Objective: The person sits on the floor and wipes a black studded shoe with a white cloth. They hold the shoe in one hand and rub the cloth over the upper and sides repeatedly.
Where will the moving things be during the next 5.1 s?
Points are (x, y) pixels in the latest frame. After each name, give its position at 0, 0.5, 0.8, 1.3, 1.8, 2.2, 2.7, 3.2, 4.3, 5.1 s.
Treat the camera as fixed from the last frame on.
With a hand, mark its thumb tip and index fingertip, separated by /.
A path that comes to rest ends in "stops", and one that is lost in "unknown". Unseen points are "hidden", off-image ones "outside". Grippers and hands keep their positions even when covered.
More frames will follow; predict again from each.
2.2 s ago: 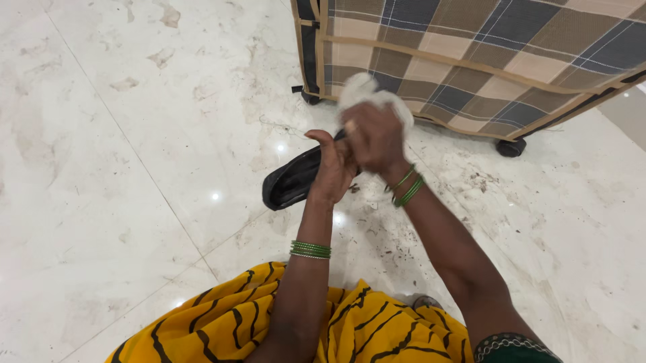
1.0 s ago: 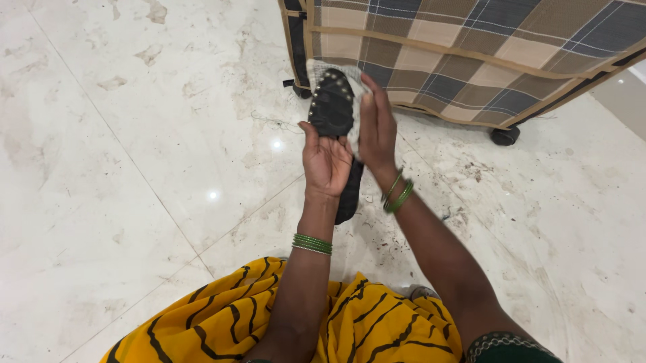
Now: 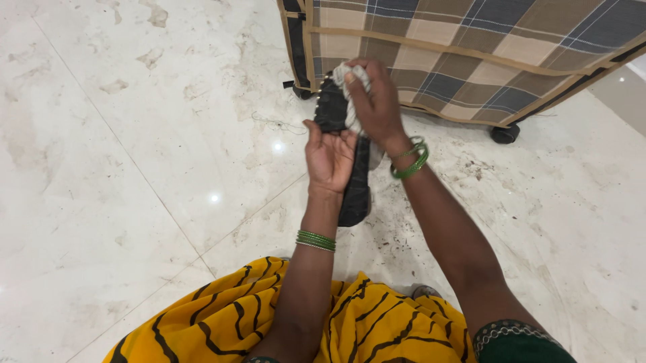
black studded shoe: (350, 145) (336, 140) (359, 146) (324, 140) (324, 134) (336, 119) (342, 137) (362, 155) (351, 150) (354, 141)
white striped cloth: (355, 93) (350, 138) (360, 82) (343, 171) (354, 173) (364, 175) (392, 135) (356, 120) (353, 129) (362, 107)
left hand: (304, 120)/(334, 110) (291, 118)/(319, 101) (317, 124)/(347, 115) (272, 119)/(294, 101) (272, 115)/(289, 98) (308, 104)/(325, 96) (342, 118)/(339, 116) (334, 109)/(357, 128) (309, 113)/(342, 141) (339, 113)/(354, 106)
right hand: (352, 75)/(350, 63) (345, 136)/(345, 116) (353, 63)/(350, 50) (337, 182)/(339, 152) (352, 174)/(353, 147) (362, 160)/(358, 137) (407, 117)/(406, 100) (346, 95)/(346, 89) (342, 124)/(349, 107) (352, 100)/(361, 82)

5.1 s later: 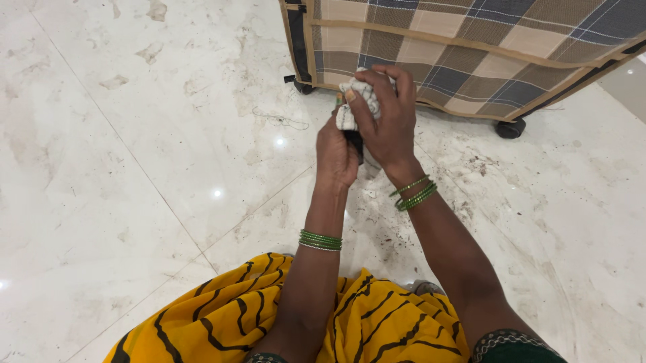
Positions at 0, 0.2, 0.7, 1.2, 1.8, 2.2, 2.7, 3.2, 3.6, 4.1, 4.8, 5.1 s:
black studded shoe: (354, 137) (356, 133) (355, 137) (330, 113) (320, 107) (331, 112) (313, 121) (343, 144) (306, 124) (329, 122) (327, 135) (332, 144)
white striped cloth: (361, 103) (371, 96) (365, 105) (358, 144) (358, 131) (355, 139) (350, 161) (340, 108) (359, 171) (396, 121) (381, 112) (380, 97)
left hand: (339, 109)/(353, 102) (345, 109)/(358, 104) (344, 110)/(355, 100) (300, 100)/(312, 95) (331, 106)/(339, 118) (335, 107)/(342, 121) (293, 105)/(309, 107) (330, 118)/(338, 111) (276, 107)/(292, 107) (347, 106)/(351, 134) (316, 111)/(365, 112) (338, 122)/(371, 113)
right hand: (352, 96)/(360, 77) (370, 95)/(376, 77) (367, 97)/(369, 83) (347, 156)/(359, 135) (353, 144)/(355, 114) (351, 140)/(356, 111) (349, 169)/(355, 150) (340, 106)/(342, 85) (346, 194)/(358, 155) (385, 135)/(398, 100) (360, 127)/(374, 102) (358, 115)/(371, 97)

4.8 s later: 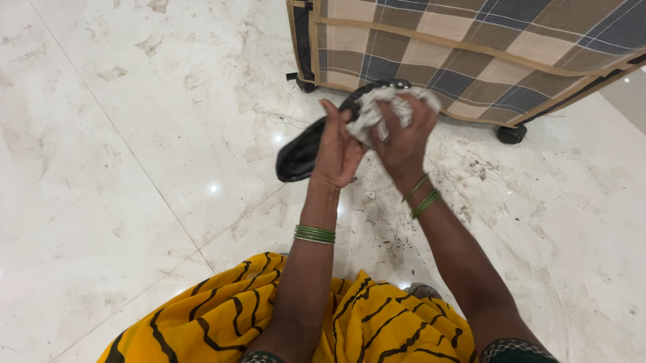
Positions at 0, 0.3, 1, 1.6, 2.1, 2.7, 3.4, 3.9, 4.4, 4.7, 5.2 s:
black studded shoe: (331, 131) (336, 140) (347, 135) (341, 128) (350, 126) (355, 123) (356, 123) (351, 126) (318, 122) (338, 131) (337, 145)
white striped cloth: (387, 109) (386, 94) (414, 86) (395, 96) (391, 69) (392, 94) (376, 145) (369, 112) (394, 120) (379, 107) (391, 89)
left hand: (321, 106)/(370, 108) (343, 118)/(376, 110) (371, 130)/(385, 144) (310, 118)/(363, 87) (335, 104)/(368, 97) (325, 97)/(367, 96) (313, 99)/(358, 81) (304, 110)/(345, 91) (270, 104)/(308, 75) (311, 112)/(368, 92) (316, 121)/(366, 104)
right hand: (365, 124)/(380, 99) (364, 111)/(377, 93) (393, 86)/(396, 78) (403, 96)/(404, 94) (405, 54)/(405, 50) (409, 82)/(412, 67) (385, 140)/(392, 112) (379, 119)/(386, 92) (400, 127)/(397, 111) (370, 122)/(363, 96) (351, 125)/(346, 105)

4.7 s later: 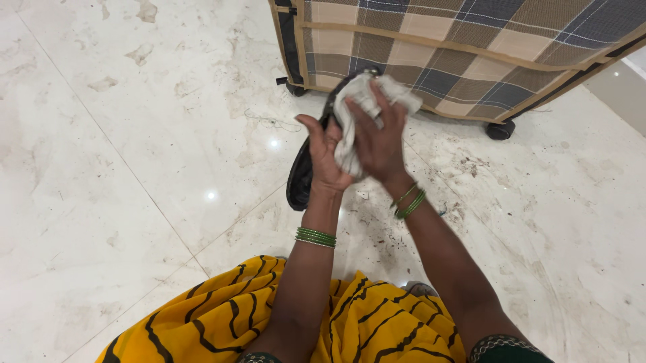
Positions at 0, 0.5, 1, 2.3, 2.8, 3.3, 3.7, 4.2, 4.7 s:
black studded shoe: (327, 137) (327, 151) (332, 161) (336, 144) (340, 138) (320, 139) (336, 144) (339, 142) (323, 135)
white striped cloth: (365, 113) (376, 96) (382, 94) (361, 111) (360, 100) (331, 163) (342, 115) (342, 116) (344, 156)
left hand: (299, 120)/(355, 99) (304, 128)/(354, 110) (321, 131)/(371, 117) (307, 131)/(368, 114) (301, 122)/(358, 111) (261, 128)/(313, 96) (275, 128)/(335, 103) (279, 118)/(340, 98) (262, 127)/(317, 94)
right hand: (358, 128)/(349, 102) (339, 131)/(333, 112) (348, 132)/(347, 129) (379, 91)/(387, 64) (375, 80)/(380, 49) (344, 153)/(348, 123) (357, 104)/(358, 76) (358, 104)/(357, 73) (347, 169)/(356, 134)

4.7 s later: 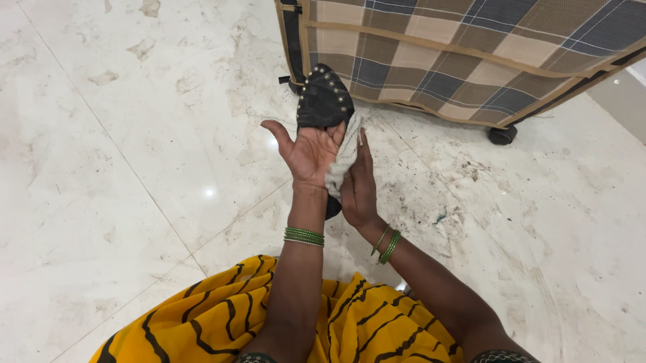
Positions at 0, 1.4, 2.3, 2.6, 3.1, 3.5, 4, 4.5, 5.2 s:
black studded shoe: (324, 135) (339, 139) (333, 139) (336, 143) (333, 165) (334, 161) (342, 153) (335, 156) (340, 153)
white striped cloth: (345, 156) (358, 115) (358, 138) (377, 118) (402, 124) (393, 134) (384, 128) (377, 114) (358, 97)
left hand: (264, 126)/(319, 94) (281, 123)/(348, 99) (288, 124)/(348, 104) (316, 122)/(369, 112) (322, 133)/(357, 123) (326, 131)/(379, 133) (318, 129)/(383, 138) (302, 130)/(376, 130) (299, 132)/(366, 114)
right hand: (348, 170)/(357, 135) (375, 115)/(383, 83) (370, 139)/(384, 108) (383, 106)/(379, 79) (340, 126)/(343, 110) (367, 116)/(364, 114) (392, 112)/(384, 103) (355, 117)/(350, 98) (359, 92)/(363, 69)

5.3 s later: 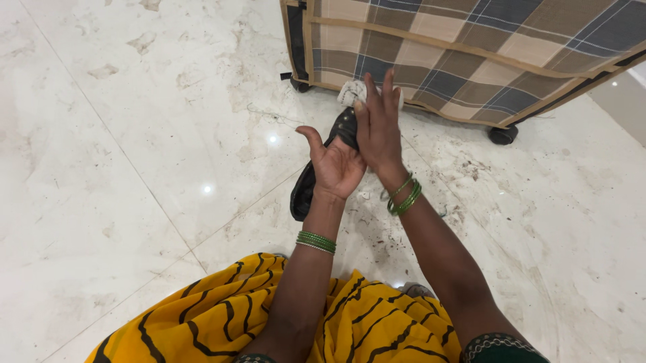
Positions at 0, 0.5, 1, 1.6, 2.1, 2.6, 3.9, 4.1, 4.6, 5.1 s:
black studded shoe: (333, 151) (322, 148) (322, 171) (334, 155) (325, 151) (327, 153) (341, 154) (336, 149) (345, 151) (342, 147)
white striped cloth: (361, 97) (371, 125) (415, 135) (354, 100) (357, 99) (347, 111) (385, 83) (379, 92) (379, 85) (381, 83)
left hand: (296, 129)/(361, 109) (278, 127)/(332, 106) (307, 128)/(356, 115) (316, 123)/(355, 106) (302, 124)/(353, 111) (307, 121)/(354, 107) (322, 123)/(378, 115) (311, 121)/(367, 106) (315, 121)/(370, 108) (309, 119)/(371, 107)
right hand: (358, 105)/(367, 78) (393, 116)/(385, 118) (505, 72)/(469, 71) (350, 115)/(356, 86) (346, 134)/(353, 102) (339, 141)/(341, 116) (373, 98)/(384, 81) (365, 112)/(373, 93) (379, 84)/(381, 66) (381, 91)/(384, 71)

